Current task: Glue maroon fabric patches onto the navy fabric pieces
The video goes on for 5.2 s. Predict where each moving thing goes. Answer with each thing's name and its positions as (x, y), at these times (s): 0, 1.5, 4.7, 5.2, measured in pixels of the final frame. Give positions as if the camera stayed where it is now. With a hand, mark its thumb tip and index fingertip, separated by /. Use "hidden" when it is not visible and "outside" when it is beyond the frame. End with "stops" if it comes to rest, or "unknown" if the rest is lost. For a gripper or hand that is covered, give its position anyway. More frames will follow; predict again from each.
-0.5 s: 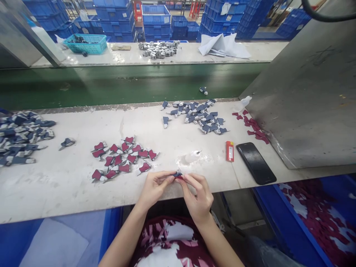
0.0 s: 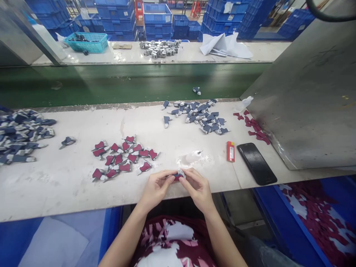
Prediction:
navy fabric piece with white tip: (196, 90) (196, 90) (199, 80) (205, 83)
left hand: (178, 178)/(180, 173) (178, 179)/(183, 172) (208, 86)/(206, 81) (223, 85)/(220, 82)
right hand: (180, 179)/(177, 171) (185, 179)/(186, 166) unknown

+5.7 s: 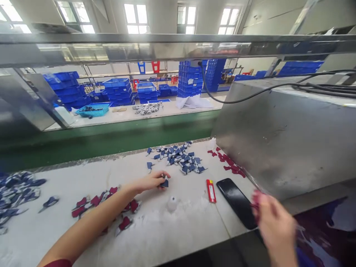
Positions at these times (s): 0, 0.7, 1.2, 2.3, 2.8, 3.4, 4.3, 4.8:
navy fabric piece with white tip: (164, 183) (159, 195) (156, 210) (160, 219) stops
clear glue bottle: (172, 204) (172, 204) (172, 204) (180, 222) (180, 221) (183, 225) (177, 223) (172, 223)
bunch of maroon fabric patches: (258, 205) (183, 193) (187, 195) stops
left hand: (167, 180)/(171, 178) (155, 202)/(158, 191) (149, 213)/(153, 209) (154, 222)/(156, 219) stops
right hand: (257, 195)/(250, 197) (184, 194)/(178, 185) (171, 223)/(164, 205) (173, 219)/(174, 217) (173, 217)/(175, 216) (178, 220)/(180, 219) (172, 219)/(174, 219) (169, 220)/(170, 219)

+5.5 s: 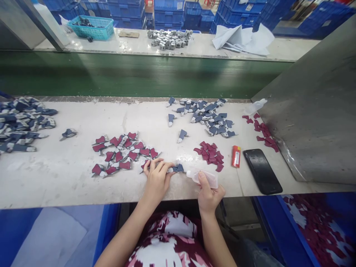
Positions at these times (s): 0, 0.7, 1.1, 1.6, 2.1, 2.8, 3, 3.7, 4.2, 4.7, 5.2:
navy fabric piece with white tip: (177, 168) (177, 168) (177, 168) (177, 168) (177, 172) (176, 175) (175, 174) (179, 180) (179, 179) (179, 176) (176, 181)
clear glue bottle: (204, 178) (206, 167) (191, 154) stops
maroon fabric patch: hidden hidden hidden (213, 147) (197, 170) (177, 178) (178, 178) (182, 184) (182, 184) (178, 179) (177, 179)
left hand: (170, 169)/(174, 167) (171, 169)/(174, 167) (170, 169)/(174, 166) (171, 170)/(174, 167) (170, 174)/(174, 168) (176, 180)/(175, 171) (177, 179)/(174, 171) (181, 184)/(178, 175) (182, 185)/(179, 176) (175, 181)/(180, 172) (176, 182)/(179, 175)
right hand: (199, 173)/(195, 177) (200, 168)/(216, 163) (186, 159)/(197, 143) (209, 142)/(214, 144) (200, 170)/(200, 168) (181, 178)/(182, 179) (181, 178)/(181, 179) (185, 180)/(179, 177) (185, 179)/(180, 177) (181, 176)/(178, 171) (180, 181)/(176, 180)

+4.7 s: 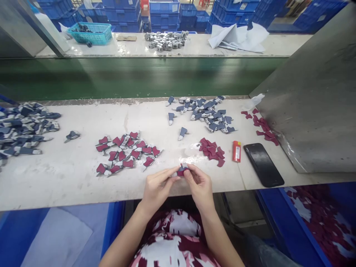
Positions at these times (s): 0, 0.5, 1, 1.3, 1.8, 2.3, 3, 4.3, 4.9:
navy fabric piece with white tip: (181, 171) (179, 175) (177, 170) (177, 170) (164, 167) (111, 137) (120, 130) stops
navy fabric piece with white tip: (182, 133) (182, 133) (182, 133) (182, 133) (182, 133) (182, 133) (185, 143) (180, 165) (180, 166)
clear glue bottle: (191, 151) (191, 151) (191, 151) (191, 151) (191, 151) (191, 151) (220, 174) (208, 176) (214, 180)
maroon fabric patch: (181, 174) (180, 174) (178, 172) (178, 173) (164, 171) (111, 137) (119, 128) stops
left hand: (178, 176)/(182, 168) (179, 177)/(181, 170) (176, 174)/(175, 165) (177, 175)/(175, 167) (164, 170)/(163, 166) (124, 137)/(120, 141) (181, 143)/(185, 141) (174, 167)/(179, 164) (175, 168)/(180, 164)
right hand: (184, 171)/(181, 167) (183, 176)/(179, 175) (184, 175)/(182, 163) (183, 174)/(178, 166) (167, 168)/(165, 167) (181, 159)/(182, 149) (210, 172)/(215, 161) (202, 170)/(200, 167) (206, 174)/(204, 172)

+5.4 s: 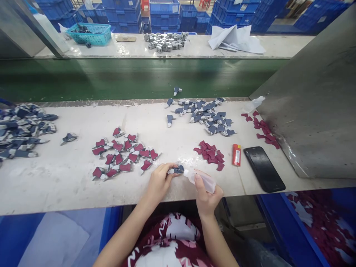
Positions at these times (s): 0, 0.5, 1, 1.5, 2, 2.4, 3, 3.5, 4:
navy fabric piece with white tip: (177, 90) (177, 90) (177, 90) (177, 90) (142, 91) (165, 96) (187, 129) stops
clear glue bottle: (202, 179) (204, 181) (211, 183) (204, 165) (191, 152) stops
maroon fabric patch: hidden hidden hidden hidden hidden (208, 153) (199, 168) (181, 177) (182, 179)
left hand: (174, 171)/(178, 168) (173, 171)/(178, 168) (174, 171)/(178, 168) (174, 166)/(176, 155) (148, 90)/(145, 84) (162, 99)/(165, 88) (175, 178)/(175, 169) (173, 178)/(175, 173) (181, 182)/(177, 176)
right hand: (195, 175)/(192, 173) (197, 175)/(194, 176) (205, 176)/(204, 177) (199, 168)/(211, 162) (194, 156)/(197, 145) (210, 149)/(207, 151) (201, 169)/(201, 170) (184, 176)/(185, 177) (184, 179)/(184, 181)

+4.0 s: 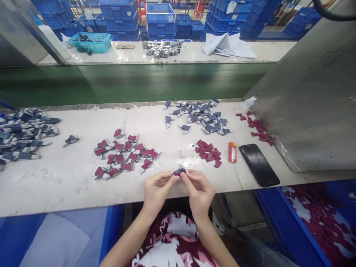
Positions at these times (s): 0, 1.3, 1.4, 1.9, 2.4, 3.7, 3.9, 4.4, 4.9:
navy fabric piece with white tip: (179, 171) (181, 176) (181, 176) (180, 176) (180, 172) (175, 173) (148, 160) hidden hidden
navy fabric piece with white tip: (168, 120) (168, 120) (168, 120) (168, 120) (168, 120) (168, 120) (168, 120) (168, 120) (173, 140)
clear glue bottle: (187, 151) (187, 151) (187, 151) (187, 151) (187, 151) (187, 151) (187, 151) (189, 156) (207, 173)
maroon fabric patch: (181, 175) (183, 180) (183, 180) (182, 179) (181, 176) (175, 175) (148, 161) hidden hidden
left hand: (180, 178)/(176, 173) (185, 182)/(179, 174) (185, 182)/(179, 174) (182, 180)/(179, 174) (180, 176)/(179, 172) (174, 174)/(172, 172) (145, 156)/(146, 155) (169, 125)/(160, 113) (169, 138)/(172, 136)
right hand: (183, 175)/(183, 177) (186, 175)/(183, 173) (186, 175)/(183, 172) (184, 175)/(181, 173) (179, 173)/(179, 172) (176, 173)/(173, 172) (185, 168)/(180, 163) (180, 161)/(183, 148) (201, 170)/(203, 160)

